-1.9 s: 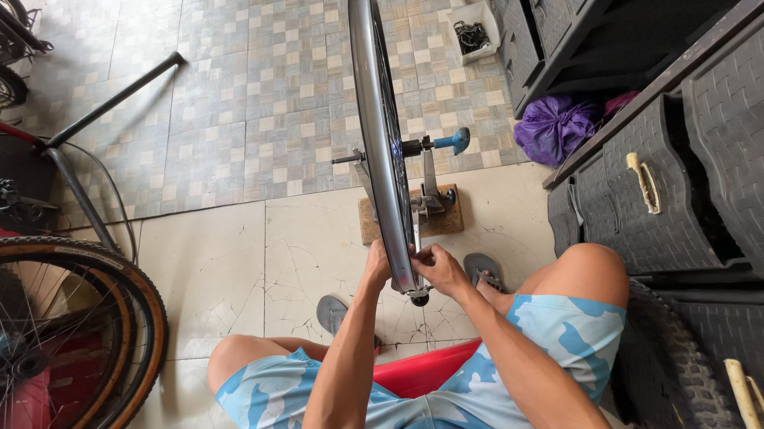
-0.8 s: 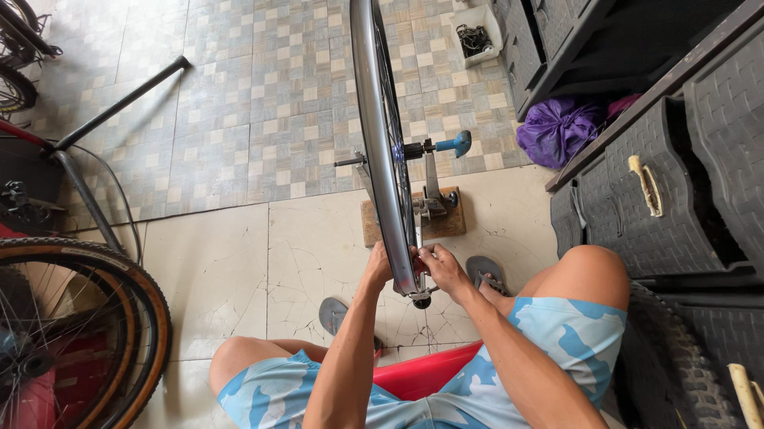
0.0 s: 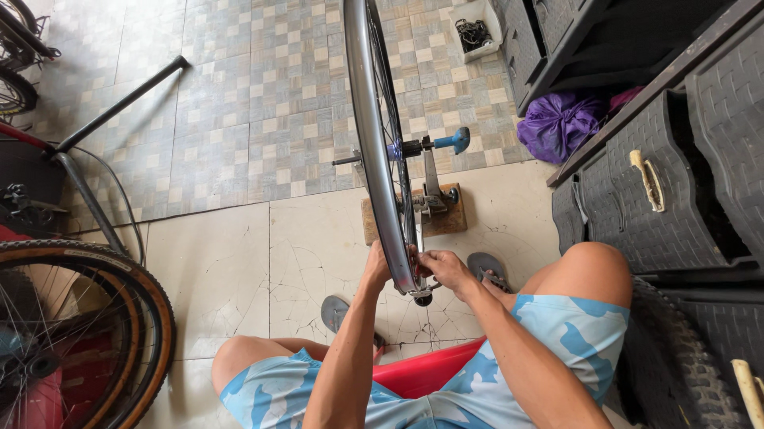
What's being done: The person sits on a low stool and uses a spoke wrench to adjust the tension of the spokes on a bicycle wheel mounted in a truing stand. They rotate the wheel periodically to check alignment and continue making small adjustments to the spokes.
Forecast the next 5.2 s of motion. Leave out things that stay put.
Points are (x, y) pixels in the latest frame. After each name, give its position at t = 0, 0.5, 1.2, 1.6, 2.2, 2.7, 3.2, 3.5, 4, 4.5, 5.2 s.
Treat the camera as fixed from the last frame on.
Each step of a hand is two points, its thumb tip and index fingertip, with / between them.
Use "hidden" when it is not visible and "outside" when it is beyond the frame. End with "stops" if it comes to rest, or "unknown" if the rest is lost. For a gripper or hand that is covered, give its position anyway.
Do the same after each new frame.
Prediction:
left hand: (414, 246)/(408, 252) (402, 248)/(404, 248) (409, 246)/(404, 252) (410, 248)/(405, 251) (409, 256)/(405, 253) (410, 254)/(407, 251) (411, 252)/(405, 252) (408, 247)/(404, 253) (408, 247)/(404, 253) (395, 237)/(397, 239) (399, 242)/(401, 237)
right hand: (419, 256)/(415, 266) (428, 251)/(430, 253) (412, 264)/(415, 260) (415, 254)/(413, 253) (411, 263)/(414, 254) (414, 263)/(418, 256) (419, 255)/(410, 251) (410, 261)/(412, 256) (415, 252)/(410, 261) (425, 250)/(431, 249) (407, 265)/(418, 253)

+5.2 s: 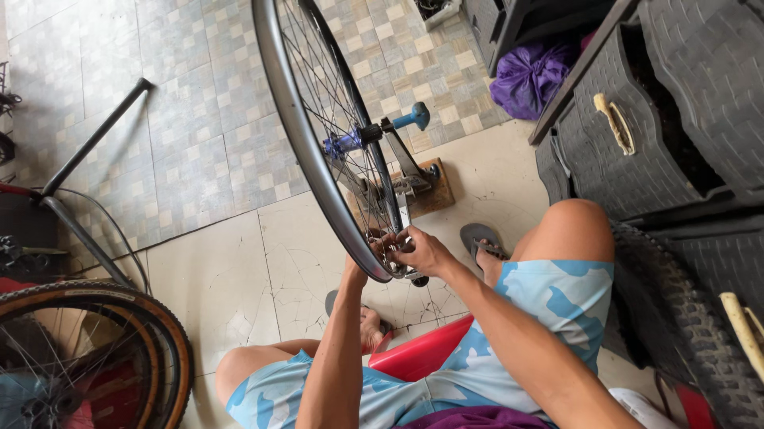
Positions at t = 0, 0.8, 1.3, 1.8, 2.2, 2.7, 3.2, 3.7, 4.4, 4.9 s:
left hand: (379, 237)/(382, 231) (399, 246)/(392, 242) (395, 242)/(391, 240) (397, 240)/(390, 244) (399, 245)/(394, 244) (395, 244)/(389, 243) (380, 236)/(382, 232) (388, 243)/(387, 243) stops
right hand: (392, 258)/(402, 243) (402, 252)/(400, 247) (398, 253)/(401, 248) (397, 252)/(401, 246) (404, 248)/(396, 245) (402, 251)/(395, 245) (396, 246)/(396, 252) (407, 244)/(410, 244) (397, 261)/(397, 253) (395, 259)/(396, 249)

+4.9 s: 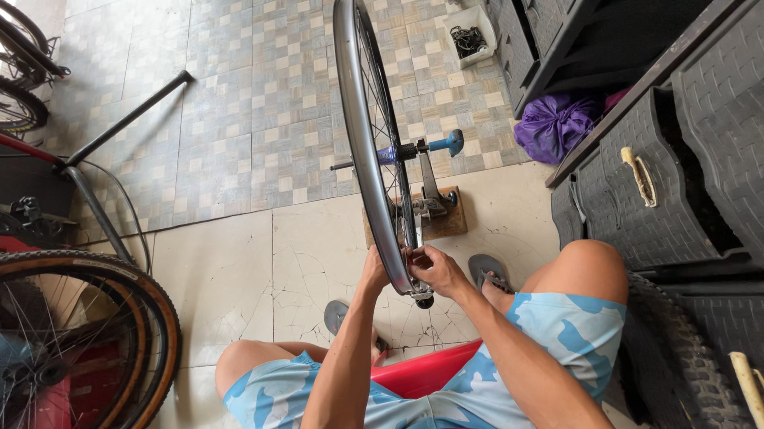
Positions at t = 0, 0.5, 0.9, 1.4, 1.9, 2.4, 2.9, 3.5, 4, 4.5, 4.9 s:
left hand: (408, 249)/(403, 257) (411, 249)/(405, 257) (411, 250)/(403, 255) (410, 253)/(404, 254) (415, 257)/(401, 265) (414, 257)/(409, 258) (413, 254)/(400, 258) (415, 255)/(396, 262) (416, 257)/(409, 250) (401, 245)/(400, 256) (394, 242)/(403, 242)
right hand: (411, 268)/(413, 259) (412, 267)/(416, 258) (422, 256)/(419, 251) (410, 269)/(419, 256) (409, 274)/(419, 243) (408, 274)/(420, 240) (419, 266)/(413, 262) (411, 273)/(420, 253) (413, 274)/(414, 242) (413, 270)/(420, 261) (412, 258)/(415, 260)

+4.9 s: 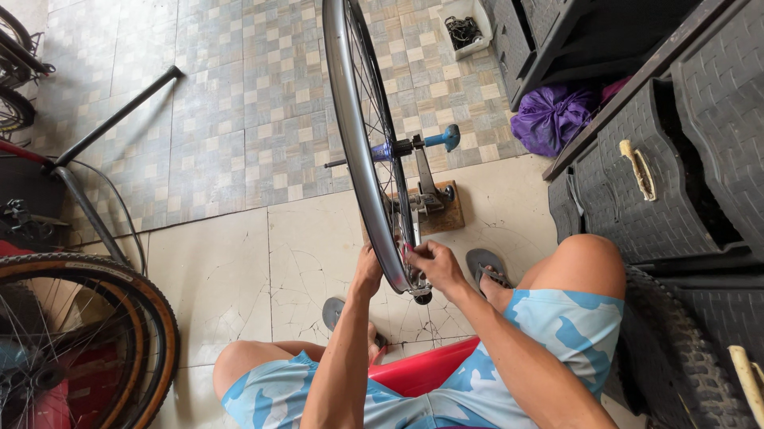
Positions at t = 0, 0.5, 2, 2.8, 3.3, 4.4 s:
silver-rimmed bicycle wheel: (372, 153) (380, 149) (396, 146) (400, 142) (398, 144) (391, 145)
small red spoke wrench: (407, 250) (448, 239) (454, 254) (462, 251) hidden (449, 245)
left hand: (388, 239)/(397, 239) (394, 234)/(397, 228) (350, 195)/(364, 197) (392, 249)/(398, 254) (401, 250)/(407, 257) (337, 194)/(373, 200)
right hand: (407, 255)/(410, 257) (452, 240)/(445, 230) (451, 262)/(452, 255) (459, 260)/(465, 249) (448, 266)/(444, 258) (440, 228)/(439, 234)

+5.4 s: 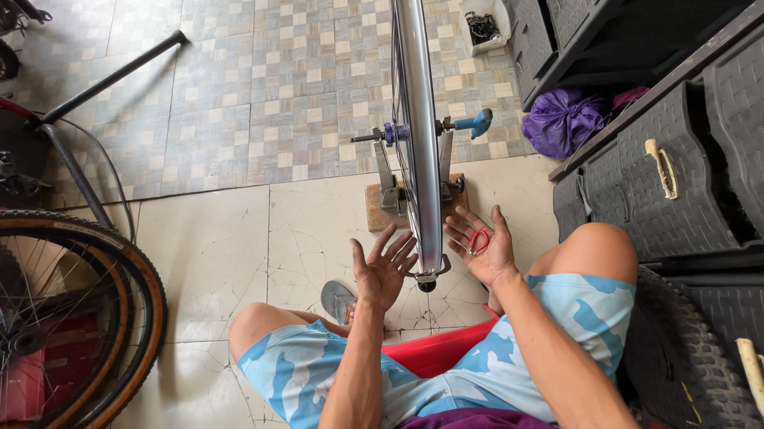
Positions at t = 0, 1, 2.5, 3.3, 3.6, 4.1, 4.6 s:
left hand: (350, 242)/(395, 226) (409, 256)/(396, 214) (414, 264)/(385, 221) unknown
right hand: (499, 206)/(459, 209) (462, 241)/(447, 210) (467, 249)/(443, 210) (466, 249)/(441, 209) (466, 248)/(440, 209) (464, 252)/(442, 213) (465, 252)/(445, 217)

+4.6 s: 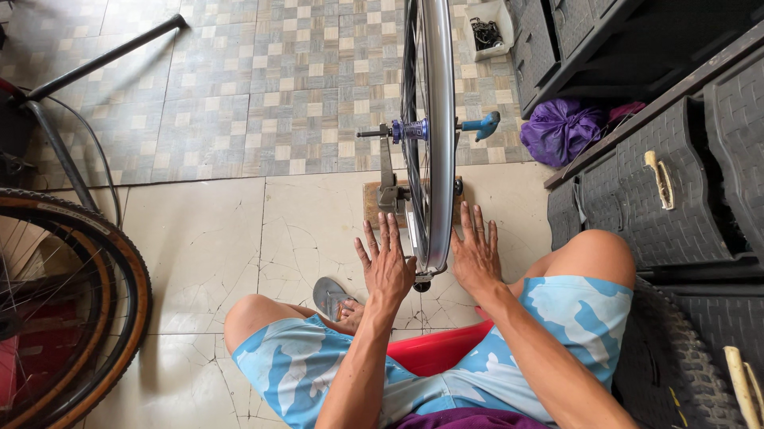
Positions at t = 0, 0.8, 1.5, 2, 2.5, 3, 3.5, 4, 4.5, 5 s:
small red spoke wrench: hidden hidden (441, 231) (443, 230) (439, 226) (437, 228) (425, 238) stops
left hand: (415, 261)/(387, 217) (402, 230)/(393, 228) (421, 222)/(428, 226) (389, 201)/(404, 227) (390, 218)/(396, 224) (404, 237)/(404, 236) (397, 214)/(408, 210) (419, 229)/(413, 231) (414, 232)/(407, 241) (416, 237)/(405, 238)
right hand: (467, 252)/(449, 217) (452, 242)/(461, 233) (446, 235)/(444, 221) (449, 231)/(446, 219) (444, 228)/(441, 227) (440, 231)/(440, 230) (427, 243)/(431, 242) (420, 247)/(417, 246) (421, 246)/(418, 246) (415, 255)/(424, 234)

